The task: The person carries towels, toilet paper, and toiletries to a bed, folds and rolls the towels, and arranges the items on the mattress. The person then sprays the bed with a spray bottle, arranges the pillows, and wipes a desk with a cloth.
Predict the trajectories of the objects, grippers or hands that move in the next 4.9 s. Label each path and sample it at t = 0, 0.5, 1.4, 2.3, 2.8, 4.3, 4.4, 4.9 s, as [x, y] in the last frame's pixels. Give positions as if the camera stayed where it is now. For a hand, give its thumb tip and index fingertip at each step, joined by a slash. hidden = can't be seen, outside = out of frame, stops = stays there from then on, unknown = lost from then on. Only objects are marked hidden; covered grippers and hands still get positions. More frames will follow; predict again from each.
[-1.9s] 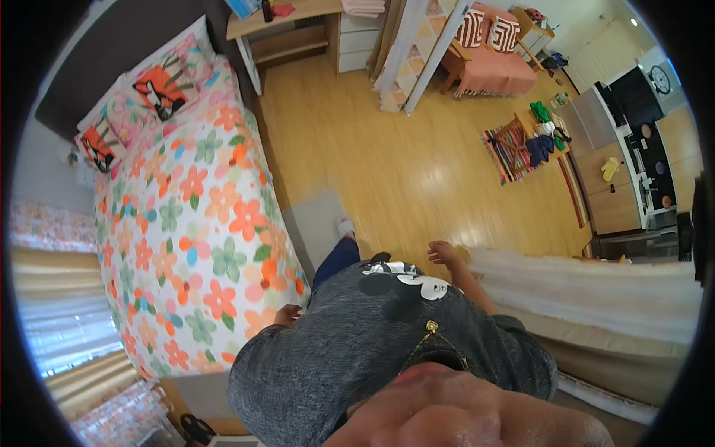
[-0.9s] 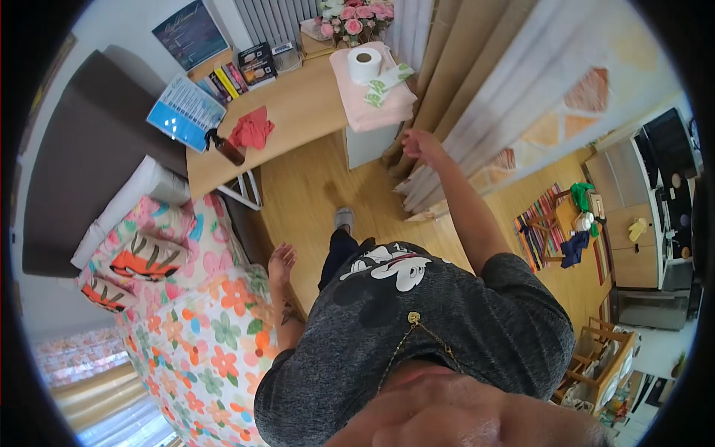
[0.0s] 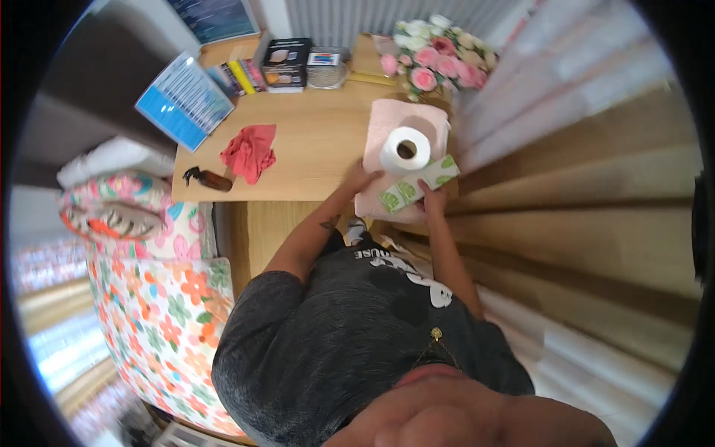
pink waffle towel: [391, 168] [396, 175] [282, 415] outside outside [142, 409] [145, 403] [152, 389]
pink waffle towel: hidden hidden hidden outside outside hidden hidden [162, 396]
white toilet paper roll: [406, 151] [406, 150] [254, 402] outside hidden [178, 412] [178, 409] [165, 381]
green leaf-print toiletry packets: [419, 184] [440, 172] [246, 407] outside outside [168, 417] [167, 413] [184, 411]
left hand: [383, 172]/[372, 158] [388, 165]/[388, 161] [294, 431]/[284, 431] outside outside [138, 417]/[137, 410] [139, 412]/[139, 404] [146, 397]/[142, 390]
right hand: [420, 178]/[425, 180] [434, 189]/[438, 167] [258, 409]/[241, 400] outside outside/[211, 446] [165, 420]/[167, 418] [163, 416]/[165, 414] [177, 413]/[182, 412]

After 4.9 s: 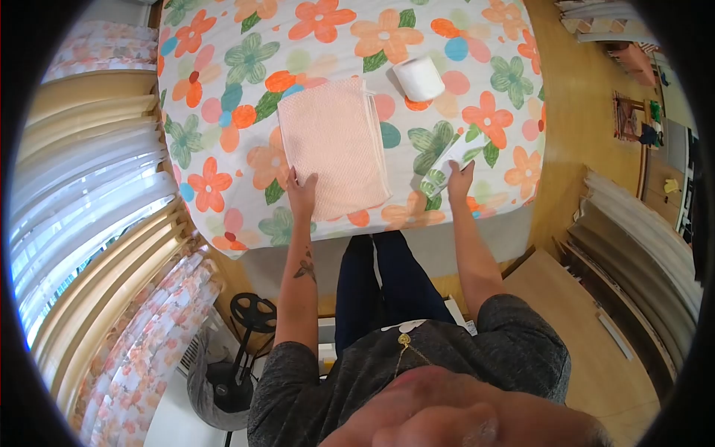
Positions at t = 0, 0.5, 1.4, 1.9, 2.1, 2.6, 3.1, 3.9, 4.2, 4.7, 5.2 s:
pink waffle towel: [332, 149] [335, 156] [205, 214] [209, 188] [210, 187] [213, 172] [225, 159] [184, 182] [115, 158] [78, 239] [234, 173]
pink waffle towel: [377, 145] [356, 148] [319, 154] stops
left hand: [315, 173]/[291, 166] [327, 187]/[324, 177] [190, 234]/[197, 219] [215, 254]/[218, 250] [200, 231]/[195, 227] [205, 228]/[190, 233] [198, 210]/[187, 210] [160, 253]/[162, 238] [87, 167]/[88, 158] [72, 288]/[77, 275] [211, 237]/[216, 232]
right hand: [450, 160]/[463, 151] [358, 166]/[378, 137] [208, 218]/[207, 195] [235, 123]/[236, 113] [242, 181]/[234, 162] [245, 58]/[253, 41] [258, 162]/[274, 143] [243, 240]/[246, 228] [137, 127]/[148, 103] [129, 236]/[127, 219] [289, 217]/[291, 216]

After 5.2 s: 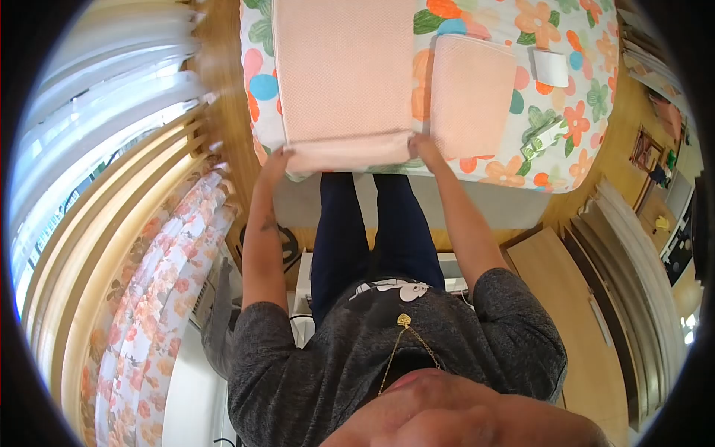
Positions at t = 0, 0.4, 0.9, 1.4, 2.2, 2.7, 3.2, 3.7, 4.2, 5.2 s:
pink waffle towel: [346, 78] [345, 83] [343, 80] [339, 63] [339, 38] [327, 20] [338, 34] [338, 41] [343, 36] [343, 55]
yellow curtain: [106, 229] [106, 229] [106, 229] [106, 229] [63, 344] [48, 304] [60, 304] [75, 293] [90, 301] [115, 181]
left hand: [292, 151]/[292, 146] [300, 138]/[289, 134] [296, 134]/[288, 125] [307, 128]/[298, 113] unknown
right hand: [407, 146]/[408, 145] [381, 154]/[377, 140] [387, 123]/[383, 115] [374, 121]/[367, 104] [367, 106]/[357, 93] [354, 94]/[348, 87] [365, 96]/[358, 90] [368, 101]/[370, 97] [369, 105]/[363, 93] [363, 90]/[365, 77]

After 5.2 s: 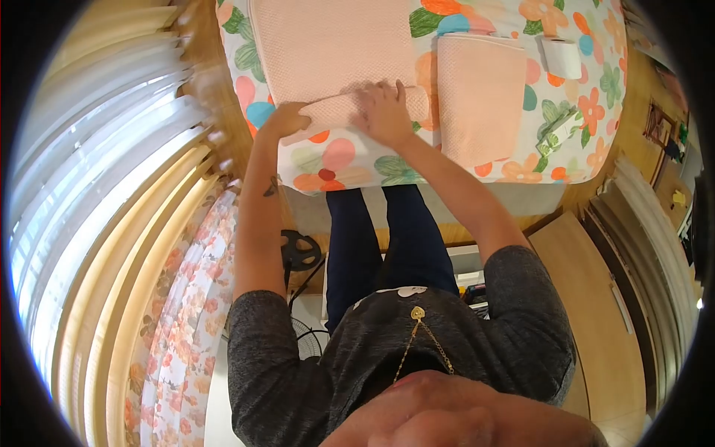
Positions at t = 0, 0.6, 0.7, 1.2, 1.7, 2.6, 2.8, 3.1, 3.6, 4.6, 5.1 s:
pink waffle towel: [338, 73] [339, 68] [342, 67] [344, 65] [347, 80] [335, 72] [336, 63] [334, 60] [332, 41] [323, 24] [336, 18]
left hand: [307, 122]/[311, 104] [335, 125]/[338, 92] [336, 122]/[339, 92] [342, 111]/[342, 74] [355, 118]/[349, 84] [366, 94]/[360, 55] [360, 87]/[352, 52] [359, 73]/[347, 37] [350, 57]/[341, 24] [266, 28]/[257, 23] [255, 16]/[263, 20]
right hand: [365, 111]/[366, 95] [369, 112]/[358, 92] [367, 112]/[356, 90] [368, 89]/[355, 68] [401, 95]/[417, 75] [383, 79]/[375, 56] [377, 75]/[366, 50] [366, 71]/[356, 37] [361, 43]/[351, 22] [378, 0]/outside outside

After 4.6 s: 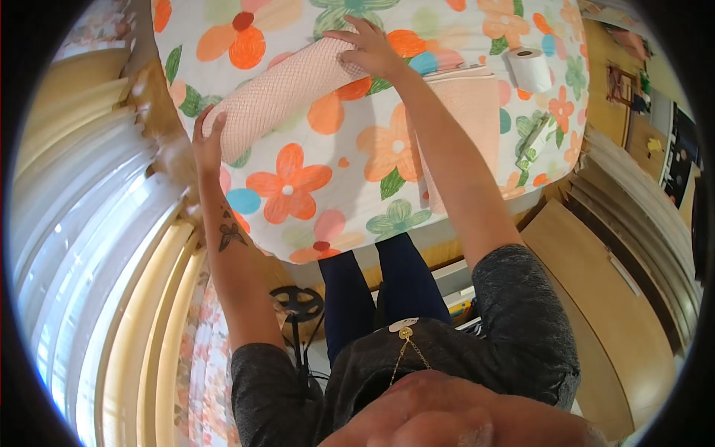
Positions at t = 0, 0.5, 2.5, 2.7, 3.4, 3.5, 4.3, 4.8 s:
pink waffle towel: [287, 95] [308, 83] hidden [455, 2] stops
pink waffle towel: [458, 131] [458, 131] [458, 131] [458, 131] [456, 134] [464, 144] [475, 328] [338, 160]
left hand: [228, 114]/[216, 106] [213, 102]/[222, 100] unknown
right hand: [341, 58]/[330, 35] [354, 30]/[348, 29] unknown

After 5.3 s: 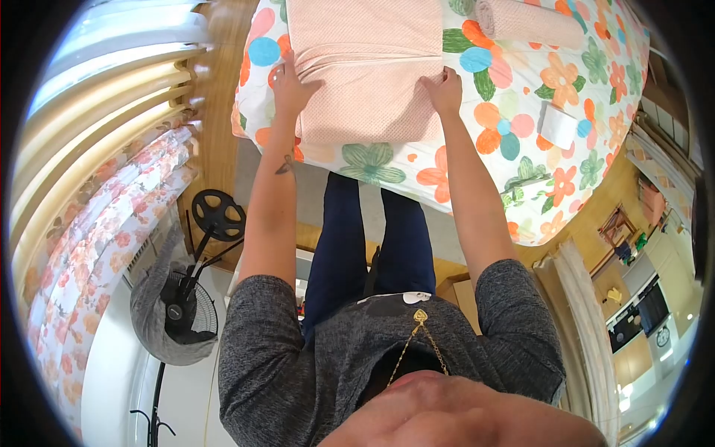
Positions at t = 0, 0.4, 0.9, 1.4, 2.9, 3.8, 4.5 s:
pink waffle towel: [366, 73] [370, 72] [506, 348] [530, 280] [365, 104] [366, 84] [368, 84]
left hand: [319, 78]/[296, 54] [376, 180]/[385, 157] [471, 373]/[529, 368] unknown
right hand: [424, 80]/[443, 68] [389, 149]/[394, 129] outside unknown

